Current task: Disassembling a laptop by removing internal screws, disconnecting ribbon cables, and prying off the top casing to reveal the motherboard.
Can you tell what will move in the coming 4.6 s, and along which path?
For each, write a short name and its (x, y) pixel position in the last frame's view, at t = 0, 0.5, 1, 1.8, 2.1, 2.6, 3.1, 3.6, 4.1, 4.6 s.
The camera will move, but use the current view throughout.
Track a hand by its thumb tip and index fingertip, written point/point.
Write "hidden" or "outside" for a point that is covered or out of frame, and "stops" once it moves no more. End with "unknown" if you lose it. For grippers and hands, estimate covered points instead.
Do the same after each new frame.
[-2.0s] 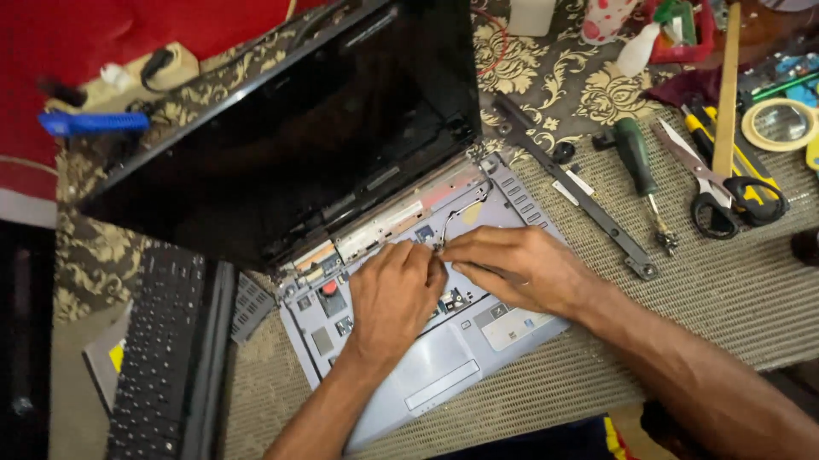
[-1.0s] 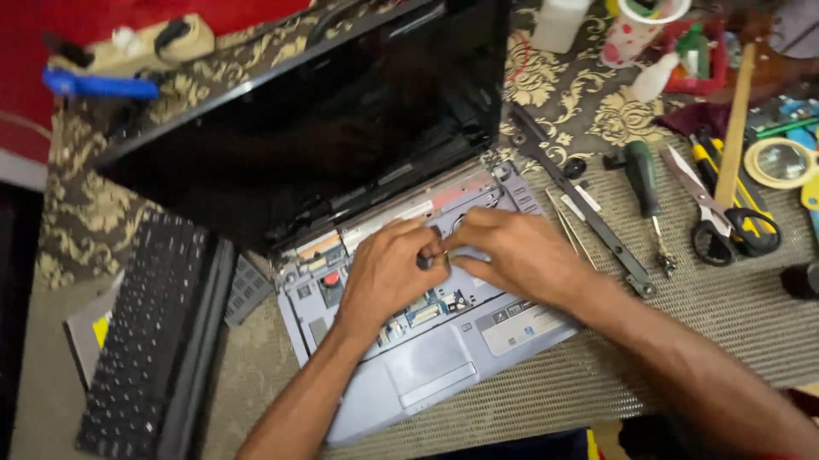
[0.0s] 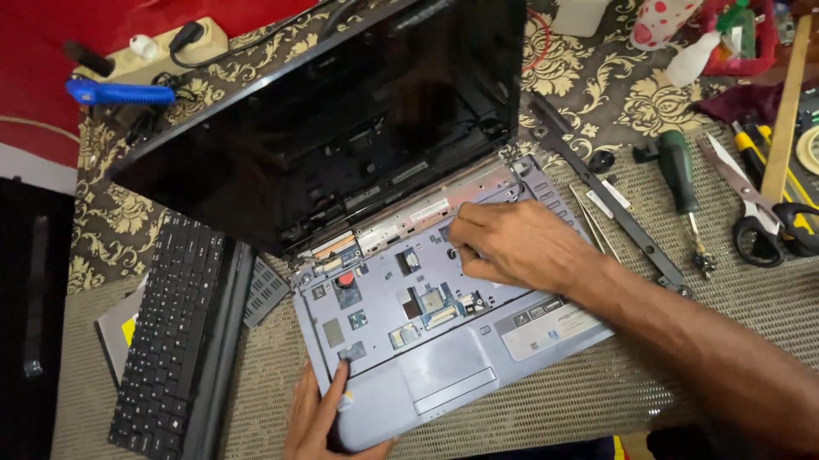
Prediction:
white and black antenna wires: (454, 250) (448, 248) (452, 242) (450, 234) (453, 241) (458, 261) (447, 252) (455, 246) (433, 273) (446, 286)
right hand: (463, 250)/(468, 248) (457, 252)/(463, 243) (467, 239)/(463, 231) (454, 222)/(462, 221) (456, 238)/(458, 236) (463, 295)/(445, 231) (452, 250)/(457, 254) (461, 245)/(459, 244) (584, 200)/(550, 172) (446, 286)/(437, 282)

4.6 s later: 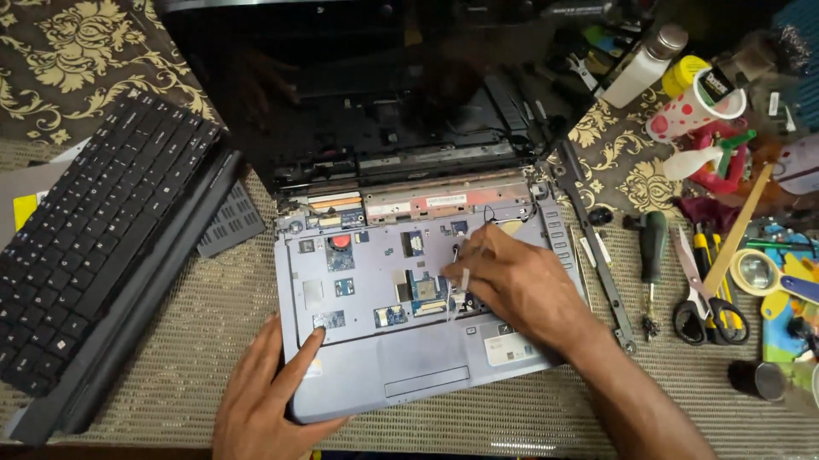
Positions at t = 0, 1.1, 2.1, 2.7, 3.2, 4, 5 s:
white and black antenna wires: (462, 279) (450, 281) (495, 292) (461, 308) (473, 282) (472, 277) (675, 203)
right hand: (457, 279)/(448, 272) (459, 315)/(428, 315) (504, 239)/(501, 226) (634, 228)/(626, 217) (487, 237)/(487, 225) (513, 219)/(514, 211) (625, 175)/(637, 165)

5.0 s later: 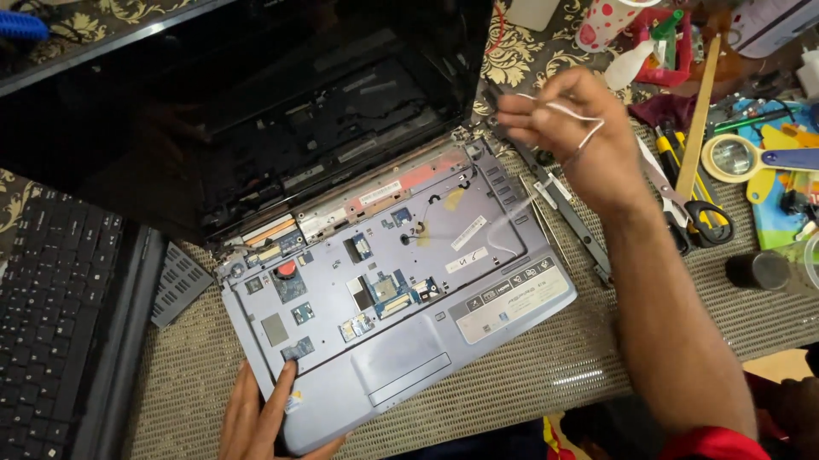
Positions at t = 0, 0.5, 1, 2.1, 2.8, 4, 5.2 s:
white and black antenna wires: (582, 134) (504, 197) (605, 154) (549, 110) (596, 111) hidden (634, 186)
green-handled screwdriver: (602, 202) (602, 202) (602, 202) (602, 202) (602, 202) (602, 202) (768, 75)
left hand: (345, 436)/(289, 358) (343, 441)/(289, 360) (347, 439)/(293, 358) (353, 435)/(295, 365) (239, 374)/(223, 329) (221, 276)/(209, 249) (218, 269)/(188, 234)
right hand: (535, 115)/(540, 102) (517, 185)/(516, 183) (576, 94)/(566, 101) (591, 132)/(567, 105) (574, 156)/(585, 144) (562, 297)/(562, 271) (721, 81)/(767, 75)

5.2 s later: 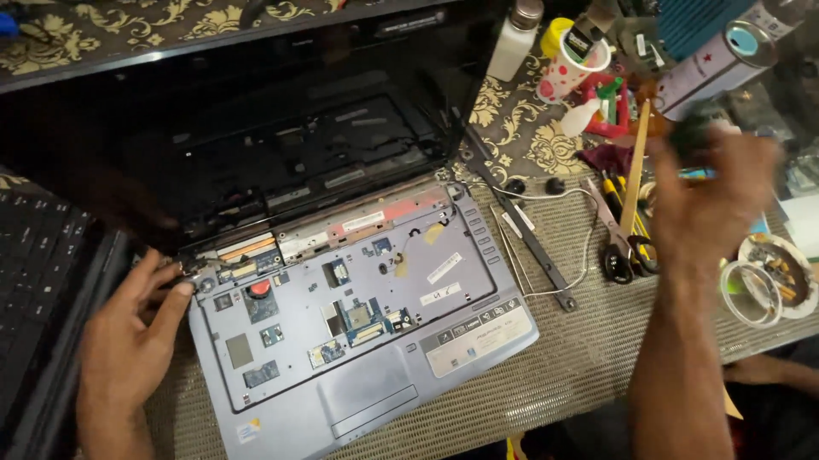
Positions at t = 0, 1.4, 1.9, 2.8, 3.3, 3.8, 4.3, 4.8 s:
green-handled screwdriver: (691, 138) (507, 122) (464, 148) (487, 137) (484, 131) (479, 140) (477, 141) (474, 147)
right hand: (655, 139)/(689, 137) (477, 137)/(533, 82) (479, 137)/(472, 120) (485, 131)/(479, 106) (470, 133)/(480, 111) (481, 132)/(471, 101) (488, 128)/(466, 104) (460, 147)/(454, 116)

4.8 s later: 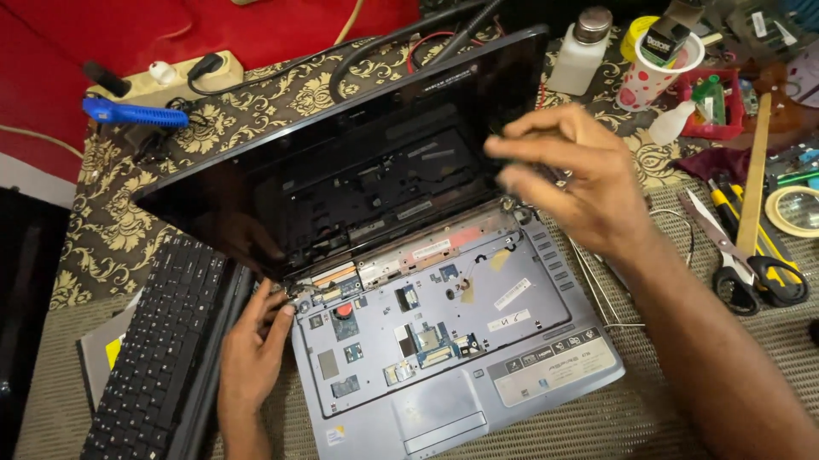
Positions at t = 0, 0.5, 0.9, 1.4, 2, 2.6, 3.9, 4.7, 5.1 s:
green-handled screwdriver: (517, 172) (518, 172) (523, 164) (521, 160) (524, 161) (527, 157) (524, 164) (524, 165) (532, 160)
right hand: (506, 174)/(496, 146) (503, 171)/(501, 146) (515, 159)/(509, 131) (526, 154)/(500, 125) (512, 159)/(509, 126) (525, 147)/(516, 106) (511, 164)/(507, 138) (506, 173)/(501, 138) (523, 153)/(512, 120)

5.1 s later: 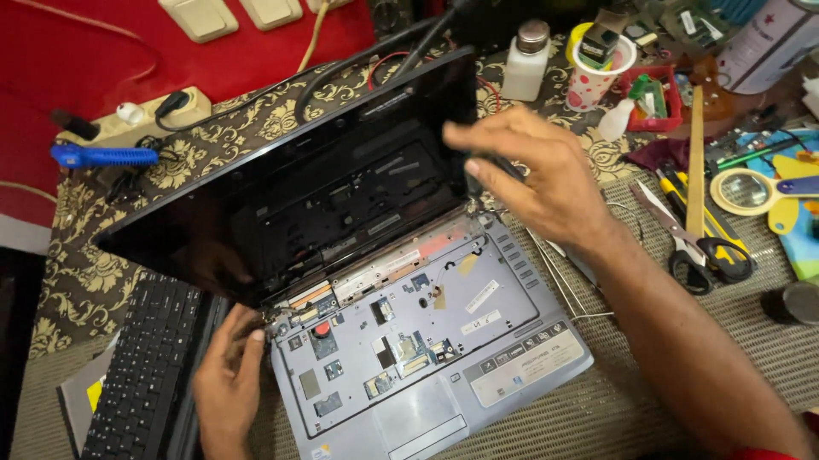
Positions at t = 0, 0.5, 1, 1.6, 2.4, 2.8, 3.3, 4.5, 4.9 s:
green-handled screwdriver: (476, 171) (479, 169) (449, 192) (424, 224) (515, 125) (496, 139) (481, 149) (451, 178) (460, 175)
left hand: (258, 337)/(236, 304) (329, 322)/(336, 301) (368, 337)/(359, 316) (358, 327)/(352, 314) (233, 315)/(236, 297) (273, 314)/(264, 315) (274, 313)/(261, 316) (269, 312)/(259, 318) (274, 313)/(262, 312)
right hand: (468, 165)/(453, 136) (463, 186)/(446, 128) (443, 197)/(449, 135) (414, 230)/(423, 184) (491, 136)/(515, 75) (475, 153)/(485, 102) (461, 169)/(467, 118) (460, 171)/(437, 146) (463, 165)/(445, 135)

